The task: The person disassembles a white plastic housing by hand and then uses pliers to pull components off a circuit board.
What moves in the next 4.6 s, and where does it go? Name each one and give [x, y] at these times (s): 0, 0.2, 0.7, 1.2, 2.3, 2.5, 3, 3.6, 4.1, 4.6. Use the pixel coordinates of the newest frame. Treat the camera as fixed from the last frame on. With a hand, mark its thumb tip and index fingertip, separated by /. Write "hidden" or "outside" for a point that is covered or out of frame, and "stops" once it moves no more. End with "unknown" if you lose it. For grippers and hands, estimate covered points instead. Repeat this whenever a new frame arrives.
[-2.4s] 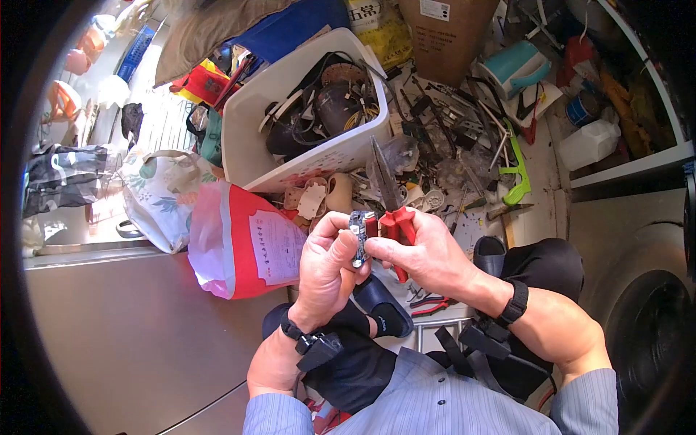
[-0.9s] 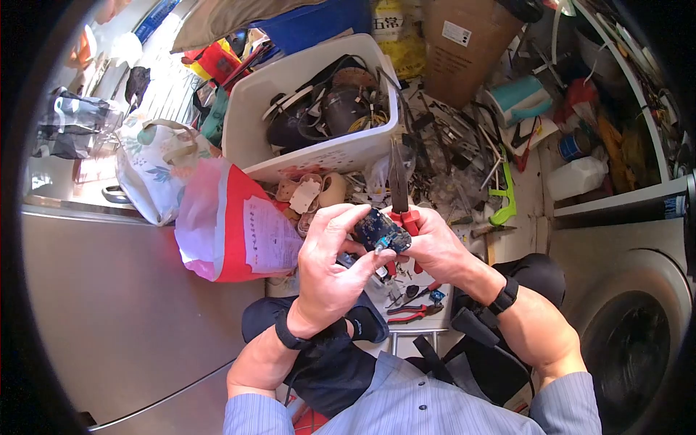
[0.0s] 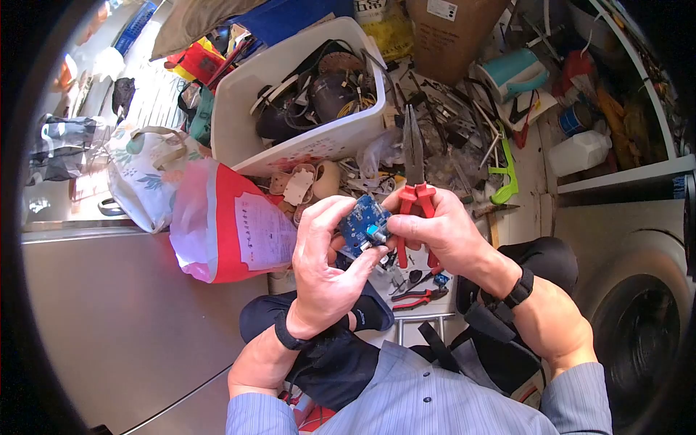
small blue circuit board: [367, 225] [369, 227] [364, 222] [363, 223] [375, 231] [378, 232] [382, 230] [383, 228] [386, 231] [390, 233]
red-handled long-nose pliers: [415, 190] [416, 189] [407, 198] [423, 195] [426, 215] [428, 216] [426, 208] [434, 211] [434, 205] [439, 211]
left hand: [376, 250]/[353, 201] [387, 258]/[361, 207] [387, 249]/[343, 189] [384, 244]/[345, 190] [399, 255]/[369, 191] [400, 256]/[372, 193] [403, 251]/[375, 206] [407, 249]/[379, 200] [403, 251]/[381, 211] [410, 255]/[383, 212]
right hand: [391, 222]/[383, 213] [393, 218]/[387, 215] [389, 220]/[382, 220] [393, 220]/[386, 217] [402, 232]/[407, 228] [403, 232]/[408, 228] [403, 229]/[410, 229] [409, 231]/[412, 226] [404, 232]/[411, 231] [413, 235]/[417, 228]

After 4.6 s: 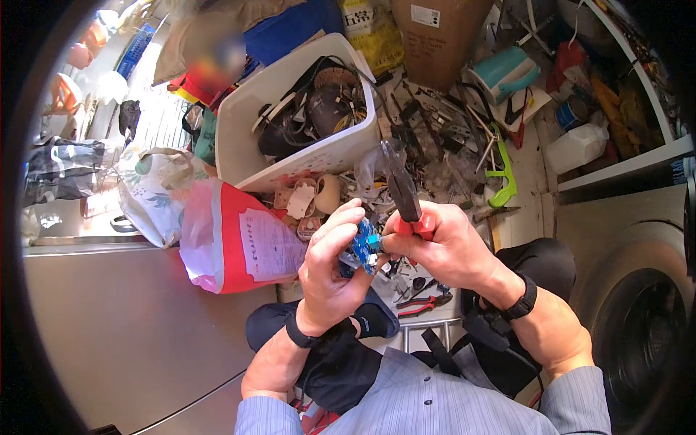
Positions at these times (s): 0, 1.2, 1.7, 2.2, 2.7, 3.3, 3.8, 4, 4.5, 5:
small blue circuit board: [365, 243] [357, 235] [360, 233] [355, 226] [360, 231] [369, 231] [371, 230] [372, 229] [373, 230] [367, 232]
red-handled long-nose pliers: [412, 220] [406, 219] [409, 219] [409, 209] [410, 209] [407, 207] stops
left hand: [388, 262]/[353, 224] [380, 256]/[349, 207] [383, 254]/[352, 208] [368, 257]/[344, 189] [360, 244]/[357, 189] [364, 239]/[371, 200] [360, 237]/[368, 220] [358, 233]/[368, 218] [354, 242]/[369, 217] [352, 260]/[364, 203]
right hand: [387, 243]/[392, 236] [382, 236]/[387, 234] [384, 235]/[391, 231] [383, 224]/[381, 235] stops

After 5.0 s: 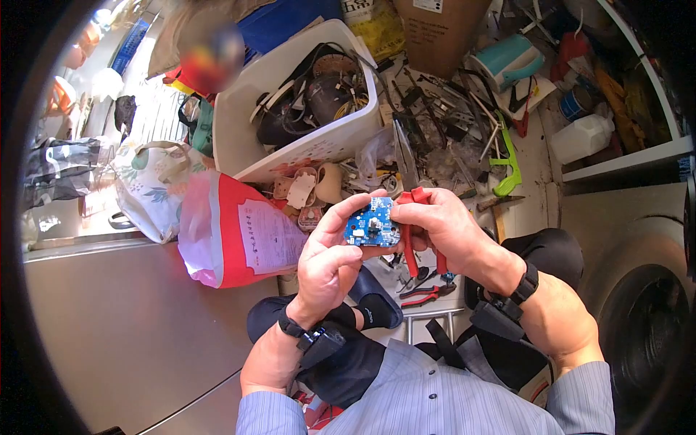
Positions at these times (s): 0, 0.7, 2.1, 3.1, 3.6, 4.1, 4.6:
left hand: [356, 253]/[368, 192] [368, 248]/[373, 206] [374, 233]/[368, 229] [367, 227]/[360, 234] [365, 227]/[361, 232] [364, 223]/[355, 232] [365, 227]/[352, 245]

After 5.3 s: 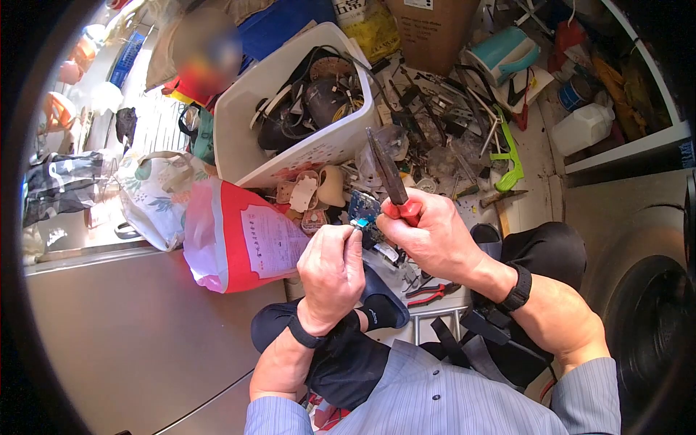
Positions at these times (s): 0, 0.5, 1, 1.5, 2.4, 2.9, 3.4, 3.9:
small blue circuit board: [364, 214] [366, 218] [366, 223] [359, 224] [364, 226] [371, 227] [378, 229] [377, 234]
left hand: [356, 230]/[353, 233] [359, 232]/[354, 242] [354, 232]/[350, 239] [344, 227]/[335, 234] [353, 243]/[352, 227] [357, 241]/[359, 222] [372, 248]/[373, 233] [374, 252]/[371, 235]
right hand: [383, 220]/[389, 223] [382, 222]/[388, 222] [379, 217]/[384, 230] [375, 218]/[376, 226] [379, 214]/[373, 225] [383, 213]/[386, 232] stops

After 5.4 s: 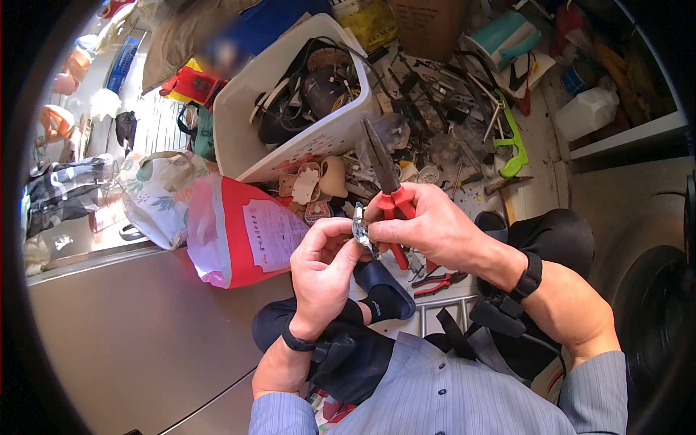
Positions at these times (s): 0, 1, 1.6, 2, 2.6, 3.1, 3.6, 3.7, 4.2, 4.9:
small blue circuit board: [361, 229] [372, 227] [370, 244] [317, 225] [284, 221] [300, 221] [329, 227] [313, 215] [313, 213] [323, 220]
red-handled long-nose pliers: [394, 196] [409, 175] [391, 200] [422, 178] [381, 255] [378, 270] [375, 246] [383, 242] [382, 254] [391, 269]
left hand: [358, 240]/[356, 226] [357, 239]/[356, 214] [348, 215]/[379, 203] [306, 215]/[316, 192] [250, 201]/[277, 174] [262, 201]/[303, 179] [287, 197]/[331, 188] [270, 192]/[308, 182] [270, 190]/[316, 188] [287, 194]/[330, 184]
right hand: [372, 234]/[368, 230] [393, 198]/[388, 200] [381, 214]/[382, 206] [398, 204]/[391, 205] [378, 282]/[377, 279] [380, 294]/[382, 296] [374, 276]/[376, 281] [378, 274]/[379, 278] [378, 286]/[381, 295] [400, 297]/[410, 309]

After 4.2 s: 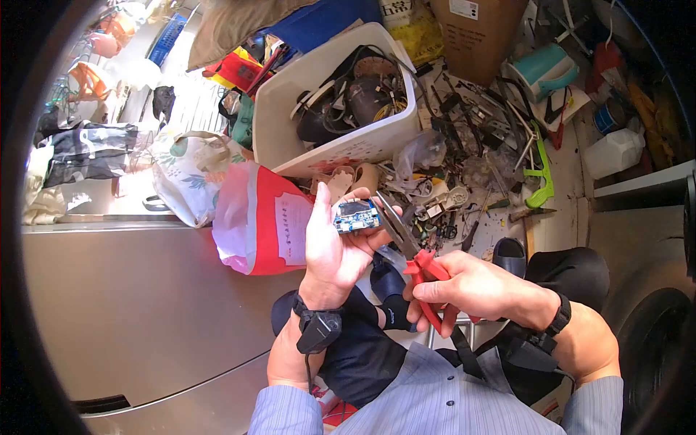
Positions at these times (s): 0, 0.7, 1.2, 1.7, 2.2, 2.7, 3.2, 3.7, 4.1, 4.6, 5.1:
small blue circuit board: [357, 214] [367, 222] [385, 222] [408, 250] [401, 235] [359, 221] [361, 216] [360, 219] [357, 222] [369, 222] [370, 224]
red-handled long-nose pliers: [419, 261] [422, 277] [424, 256] [449, 214] [443, 213] [430, 244] [430, 247] [425, 263] [423, 265] [433, 259] [436, 256]
left hand: [317, 185]/[364, 191] [338, 192]/[378, 189] [356, 189]/[394, 195] [373, 201]/[413, 230] [380, 203]/[395, 216] [326, 192]/[348, 198] [329, 192]/[347, 198] [330, 189]/[349, 199] [326, 193]/[343, 204] [337, 187]/[357, 199] [349, 188]/[363, 200]
right hand: [412, 290]/[410, 299] [427, 304]/[434, 317] [420, 286]/[424, 298] [432, 241]/[429, 239] [425, 237]/[424, 245] [430, 253]/[435, 251] [433, 260]/[438, 252] [422, 280]/[424, 275] [419, 287]/[423, 283] [432, 272]/[439, 266] [438, 270]/[444, 263]

